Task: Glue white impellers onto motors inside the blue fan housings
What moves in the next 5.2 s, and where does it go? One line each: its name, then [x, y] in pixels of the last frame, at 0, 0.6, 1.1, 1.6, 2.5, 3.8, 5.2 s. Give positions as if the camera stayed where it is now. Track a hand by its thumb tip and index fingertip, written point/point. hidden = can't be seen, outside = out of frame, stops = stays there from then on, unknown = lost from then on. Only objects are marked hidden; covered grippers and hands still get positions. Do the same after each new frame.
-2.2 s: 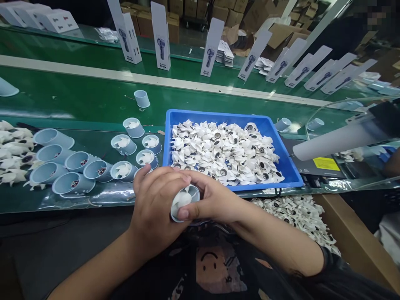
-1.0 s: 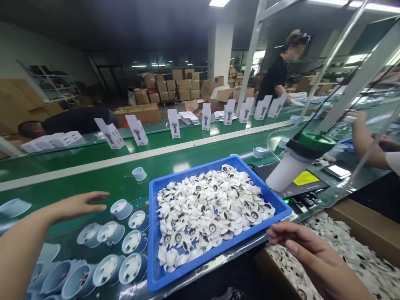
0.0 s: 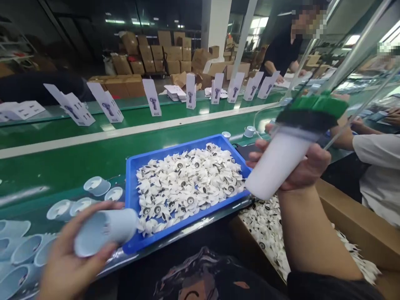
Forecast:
white glue dispenser with green cap: [291, 150] [256, 151] [270, 152] [258, 152] stops
light blue fan housing: [105, 231] [204, 232] [176, 219] [124, 249] [125, 251] [134, 140] [134, 140]
light blue fan housing: hidden hidden hidden [14, 176] [14, 176] [14, 176] [37, 161]
white impeller: hidden hidden hidden hidden [179, 216] [136, 146] hidden
left hand: [113, 223]/[112, 201] [217, 235]/[211, 219] [185, 229]/[179, 198] [130, 251]/[129, 231] [133, 256]/[130, 231] [122, 163]/[120, 161] [90, 152]/[86, 146]
right hand: [303, 134]/[261, 123] [319, 101]/[217, 120] [283, 140]/[248, 119] unknown

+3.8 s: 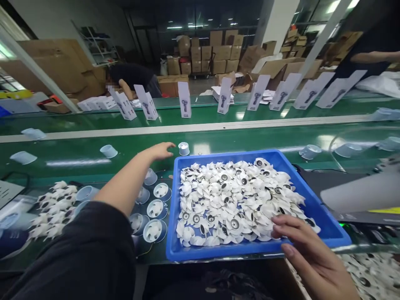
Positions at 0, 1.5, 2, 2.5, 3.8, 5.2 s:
white glue dispenser with green cap: [366, 192] [366, 192] outside outside [330, 213] [330, 213]
light blue fan housing: [109, 151] [114, 146] hidden hidden [173, 249] [200, 271]
left hand: [170, 160]/[168, 158] [151, 147]/[148, 141] unknown

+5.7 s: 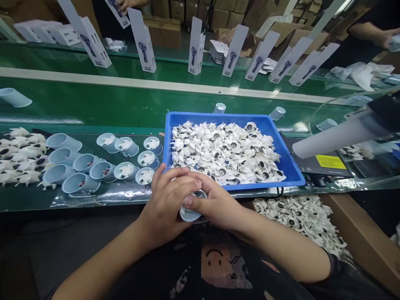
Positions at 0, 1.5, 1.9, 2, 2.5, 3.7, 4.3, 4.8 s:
white glue dispenser with green cap: [341, 135] [341, 135] [341, 135] [341, 135] outside [376, 145] stops
light blue fan housing: [193, 206] [142, 135] stops
light blue fan housing: [58, 173] [58, 173] [50, 172] [52, 169] [208, 182] [197, 175] [181, 172] [185, 176]
white impeller: [191, 206] [140, 133] stops
left hand: [193, 201]/[201, 190] [51, 174]/[48, 167] [61, 174]/[53, 168] [60, 166]/[48, 159] [216, 194]/[232, 172] [206, 191]/[201, 164] [195, 184]/[185, 158] [193, 183]/[193, 162]

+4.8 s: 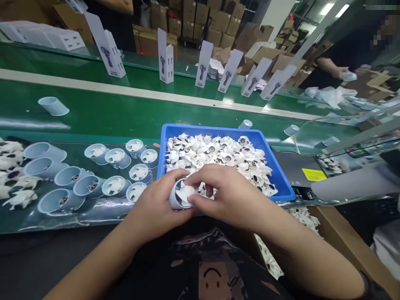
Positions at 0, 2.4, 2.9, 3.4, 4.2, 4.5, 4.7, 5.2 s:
white glue dispenser with green cap: [356, 182] [383, 154] [377, 156] [355, 167] stops
light blue fan housing: [182, 195] [211, 125] stops
light blue fan housing: [59, 201] [248, 212] [240, 202] [135, 187] [179, 194] [188, 198] [191, 201] [187, 189]
white impeller: [186, 194] [210, 123] [210, 123] [210, 123] hidden hidden hidden hidden
white impeller: hidden hidden hidden hidden [197, 184] [189, 197] [191, 201] [190, 188]
left hand: [190, 201]/[190, 178] [267, 228]/[260, 204] [254, 218]/[251, 189] [155, 187]/[144, 170] [191, 201]/[186, 179] [195, 195]/[193, 182] [197, 195]/[196, 185] [199, 192]/[196, 176]
right hand: [189, 196]/[184, 189] [335, 121]/[293, 114] outside/[336, 108] [253, 159]/[244, 160] [200, 189]/[197, 183] [191, 197]/[187, 193] [188, 203]/[184, 195] [198, 215]/[200, 205]

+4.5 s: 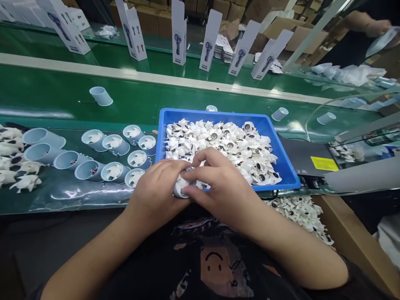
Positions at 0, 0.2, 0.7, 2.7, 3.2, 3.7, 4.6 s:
white glue dispenser with green cap: [366, 175] [366, 175] [366, 175] hidden outside [384, 154] [384, 154]
light blue fan housing: [184, 185] [188, 188] [183, 176] [187, 105] stops
light blue fan housing: [101, 96] [101, 96] [101, 96] [254, 202] [227, 189] [149, 184] [153, 203]
white impeller: [183, 183] [187, 187] [184, 174] [191, 103] [191, 103] [191, 103] hidden
left hand: [191, 182]/[190, 169] [193, 182]/[192, 171] [195, 179]/[192, 162] [258, 215]/[259, 187] [229, 206]/[229, 175] [166, 191]/[156, 168] [173, 210]/[168, 179]
right hand: [187, 184]/[182, 180] [184, 190]/[180, 182] [192, 202]/[196, 192] unknown

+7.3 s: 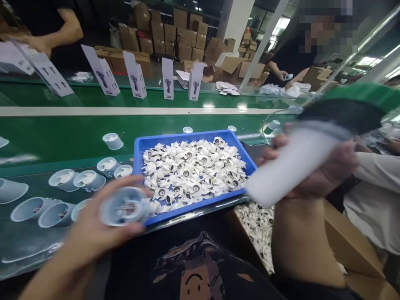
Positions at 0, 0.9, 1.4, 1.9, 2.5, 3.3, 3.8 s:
white glue dispenser with green cap: [309, 154] [309, 157] [268, 145] stops
light blue fan housing: [124, 208] [165, 212] [105, 251] [69, 276] [111, 256] [136, 238] [122, 200]
white impeller: hidden hidden hidden hidden hidden [132, 240] [117, 200]
left hand: [149, 214]/[145, 182] [180, 226]/[178, 187] [115, 259]/[116, 223] [56, 293]/[80, 248] [115, 269]/[116, 238] [140, 243]/[140, 225] [132, 201]/[122, 180]
right hand: [353, 132]/[279, 118] [342, 142]/[298, 136] [175, 164]/[175, 158] [181, 175]/[177, 174] [173, 183]/[176, 177] [135, 240]/[129, 232] [167, 231]/[176, 240]

